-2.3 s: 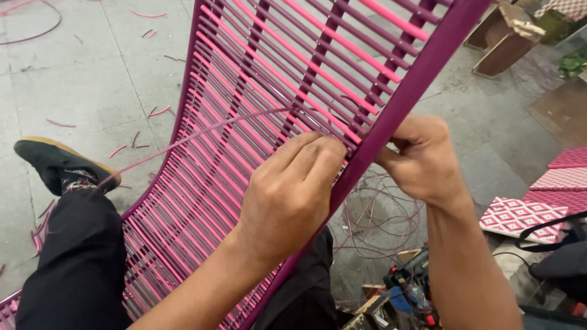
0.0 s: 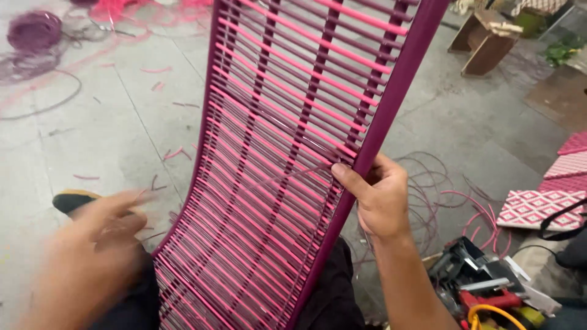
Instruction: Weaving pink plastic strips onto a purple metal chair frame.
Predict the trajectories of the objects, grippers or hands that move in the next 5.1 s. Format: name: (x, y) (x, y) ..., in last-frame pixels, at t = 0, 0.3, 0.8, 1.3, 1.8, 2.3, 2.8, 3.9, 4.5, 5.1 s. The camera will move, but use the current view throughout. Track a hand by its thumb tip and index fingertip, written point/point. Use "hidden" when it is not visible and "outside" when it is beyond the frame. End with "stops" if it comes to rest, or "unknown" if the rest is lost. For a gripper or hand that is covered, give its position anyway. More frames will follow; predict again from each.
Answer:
purple woven chair frame: (266, 160) (264, 139) (251, 144) (251, 146) (257, 148) (257, 152) (252, 148) (243, 171) (239, 185) (253, 175)
long purple plastic strip: (284, 176) (316, 168) (208, 172) (324, 145) (374, 179) (272, 130) (279, 127) (345, 199) (117, 273) (346, 168)
left hand: (133, 236)/(142, 212) (303, 169)/(304, 166) (292, 134)/(288, 147) (302, 148)/(310, 125) (335, 182)/(335, 164) (331, 172)/(333, 156) (334, 168)/(335, 154) (320, 179)/(325, 149) (54, 321)/(58, 310) (331, 170)/(333, 177)
right hand: (339, 169)/(342, 150) (340, 169)/(341, 149) (353, 150)/(349, 135) (350, 150)/(351, 132) (397, 211)/(404, 210) (363, 153)/(357, 138) (362, 158)/(372, 134) (333, 278)/(335, 282) (317, 206)/(288, 199) unknown

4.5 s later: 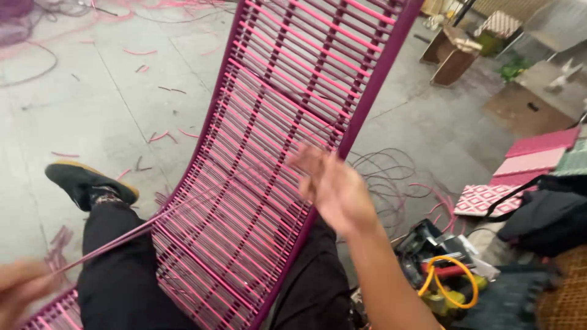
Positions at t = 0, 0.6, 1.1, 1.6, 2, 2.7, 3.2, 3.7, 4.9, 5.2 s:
purple woven chair frame: (268, 142) (280, 134) (287, 152) (278, 120) (281, 112) (282, 115) (273, 122) (270, 120) (268, 114) (261, 122)
long purple plastic strip: (147, 225) (355, 130) (322, 108) (348, 106) (249, 145) (323, 94) (320, 84) (324, 80) (320, 90) (360, 133)
left hand: (96, 261)/(97, 254) (343, 131)/(344, 138) (306, 95)/(298, 107) (339, 115)/(337, 99) (344, 104)/(352, 97) (341, 124)/(349, 108) (339, 125)/(346, 110) (340, 121)/(346, 107) (343, 127)/(345, 114) (338, 129)/(333, 102)

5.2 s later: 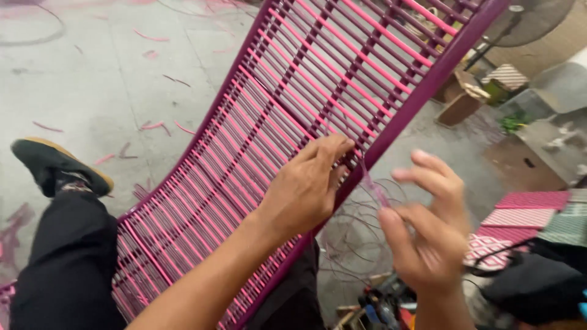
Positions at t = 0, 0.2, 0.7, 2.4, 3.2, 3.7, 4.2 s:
purple woven chair frame: (261, 147) (253, 151) (240, 161) (286, 182) (286, 182) (283, 143) (278, 145)
long purple plastic strip: (371, 183) (379, 196) (376, 219) (295, 190) (324, 140) (231, 173) (258, 106)
left hand: (346, 171)/(348, 141) (357, 185)/(348, 140) (356, 178)/(343, 136) (29, 161)/(74, 148) (293, 111)/(282, 123) (331, 139)/(337, 123) (351, 148)/(355, 142)
right hand: (377, 212)/(384, 214) (463, 300)/(440, 298) outside/(391, 318) (229, 225)/(214, 238) (258, 270)/(251, 259) (374, 145)/(372, 131) (373, 156)/(375, 154)

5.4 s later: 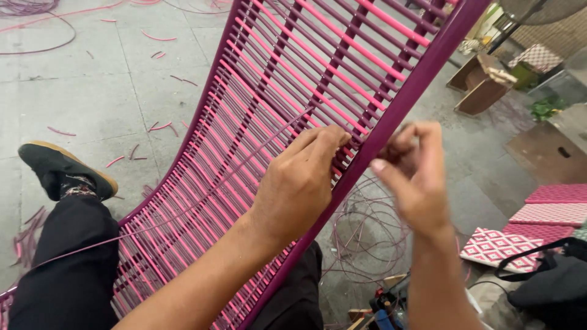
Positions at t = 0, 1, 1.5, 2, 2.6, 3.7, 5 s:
purple woven chair frame: (257, 142) (214, 152) (214, 169) (209, 172) (231, 152) (257, 140) (253, 141)
long purple plastic strip: (248, 158) (350, 204) (370, 241) (253, 226) (239, 148) (318, 136) (315, 106)
left hand: (334, 154)/(342, 136) (355, 164)/(328, 143) (356, 173)/(351, 153) (177, 132)/(176, 126) (100, 156)/(81, 153) (302, 131)/(299, 130) (330, 161)/(343, 145)
right hand: (372, 163)/(388, 136) (362, 297)/(352, 288) outside (404, 326)/(412, 283) (366, 144)/(354, 120) (345, 154)/(346, 129) (383, 167)/(381, 154)

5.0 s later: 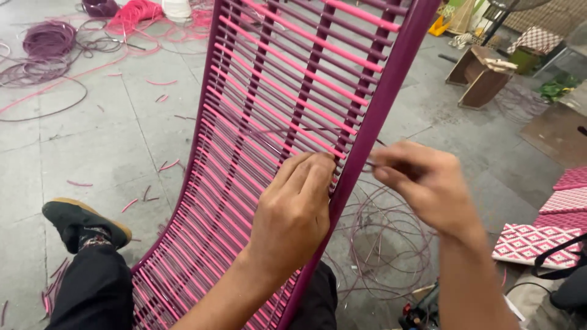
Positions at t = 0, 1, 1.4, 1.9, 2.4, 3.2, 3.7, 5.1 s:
purple woven chair frame: (252, 170) (230, 189) (210, 188) (249, 176) (252, 184) (278, 174) (274, 169) (233, 179)
long purple plastic strip: (303, 130) (255, 145) (282, 277) (214, 181) (263, 203) (324, 152) (336, 155) (262, 131)
left hand: (323, 179)/(331, 163) outside outside (34, 284)/(35, 278) (91, 219)/(100, 197) (308, 142)/(294, 155) (322, 151)/(322, 138) (326, 178)/(329, 158)
right hand: (377, 175)/(373, 163) (328, 212)/(310, 199) (283, 249)/(280, 247) (357, 141)/(336, 140) (356, 183)/(337, 179) (357, 170)/(351, 162) (361, 166)/(358, 136) (356, 158)/(355, 135)

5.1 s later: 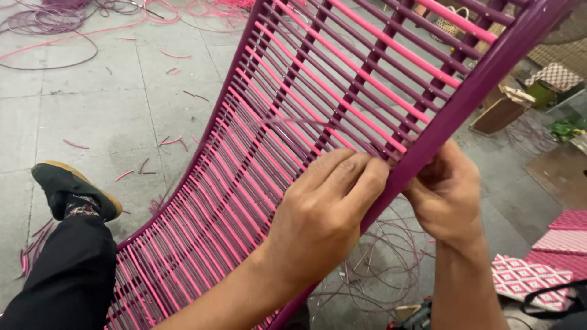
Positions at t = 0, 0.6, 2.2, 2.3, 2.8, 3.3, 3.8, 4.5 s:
purple woven chair frame: (261, 170) (251, 173) (210, 197) (211, 199) (260, 171) (265, 165) (275, 167) (263, 154)
long purple plastic strip: (303, 123) (241, 104) (495, 312) (480, 317) (192, 93) (307, 178) (325, 146) (359, 137)
left hand: (371, 186)/(382, 166) (377, 180)/(372, 169) (379, 185)/(377, 175) (362, 167)/(359, 157) (77, 53)/(92, 68) (267, 173)/(266, 154) (286, 120)/(280, 117) (331, 133)/(345, 107)
right hand: (396, 168)/(400, 143) (424, 175)/(444, 163) unknown

